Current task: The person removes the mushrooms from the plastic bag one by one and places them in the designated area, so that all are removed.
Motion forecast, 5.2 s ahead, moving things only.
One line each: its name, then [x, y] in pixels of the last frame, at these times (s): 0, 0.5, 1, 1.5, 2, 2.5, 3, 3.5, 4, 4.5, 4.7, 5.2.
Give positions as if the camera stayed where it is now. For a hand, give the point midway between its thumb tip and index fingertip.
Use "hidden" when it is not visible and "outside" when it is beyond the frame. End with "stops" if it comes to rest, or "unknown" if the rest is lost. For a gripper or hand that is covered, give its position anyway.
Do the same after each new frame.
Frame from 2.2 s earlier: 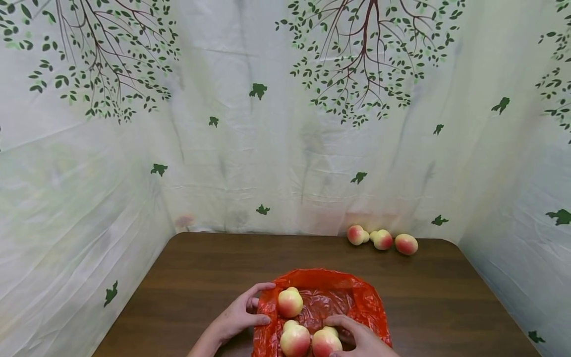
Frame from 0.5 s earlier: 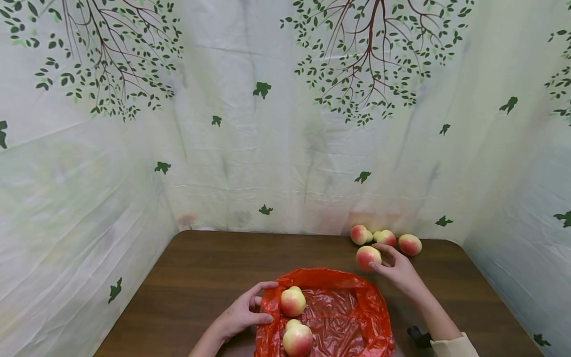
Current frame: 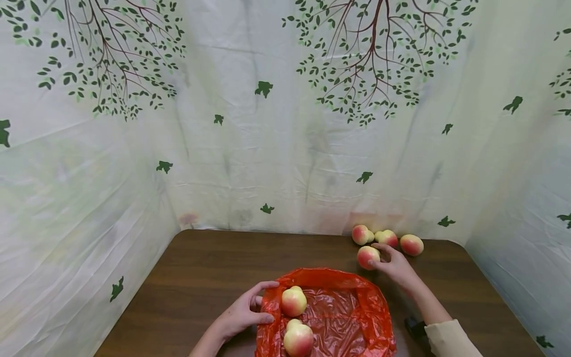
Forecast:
right hand: [362, 253] [361, 252] [363, 248] [363, 246] [364, 240] [353, 243] [321, 277] [300, 298] [286, 314] [285, 324] [285, 326] [286, 329]

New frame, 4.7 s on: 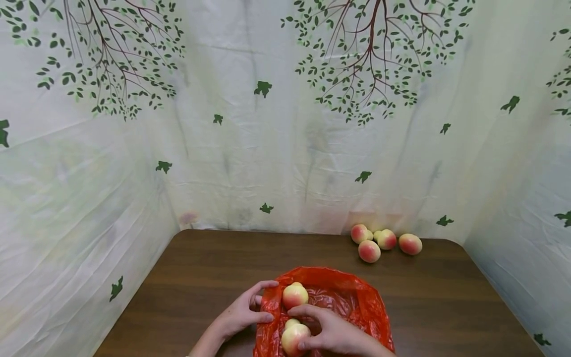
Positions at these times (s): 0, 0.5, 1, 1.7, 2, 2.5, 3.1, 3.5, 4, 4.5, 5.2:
yellow-red peach-like fruit: [296, 338] [296, 339] [295, 335] [315, 301] [334, 279] [356, 260] [373, 252] [387, 253] [391, 256] stops
right hand: [284, 326] [285, 329] [285, 326] [307, 291] [327, 271] [350, 253] [366, 246] [380, 245] [383, 249] stops

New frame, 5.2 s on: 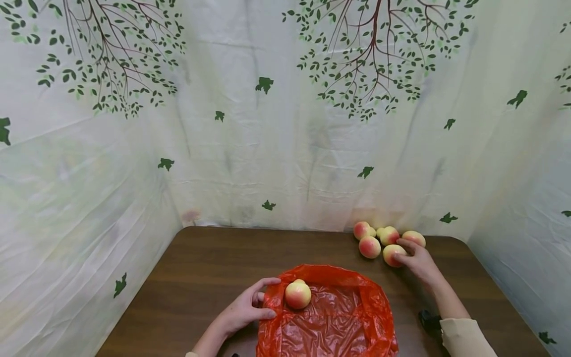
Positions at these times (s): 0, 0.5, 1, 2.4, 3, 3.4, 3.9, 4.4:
right hand: [385, 246] [386, 241] [370, 238] [303, 257] [288, 275] [286, 283] [285, 290] [285, 294]

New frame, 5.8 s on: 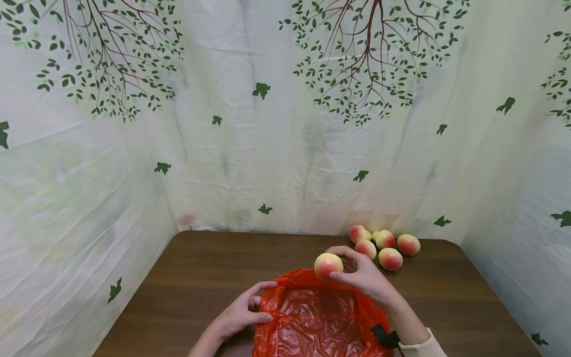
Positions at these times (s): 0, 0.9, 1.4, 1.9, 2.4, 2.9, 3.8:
yellow-red peach-like fruit: [328, 267] [391, 254] [406, 256] [415, 259] [416, 262] stops
right hand: [320, 262] [383, 250] [398, 251] [407, 255] stops

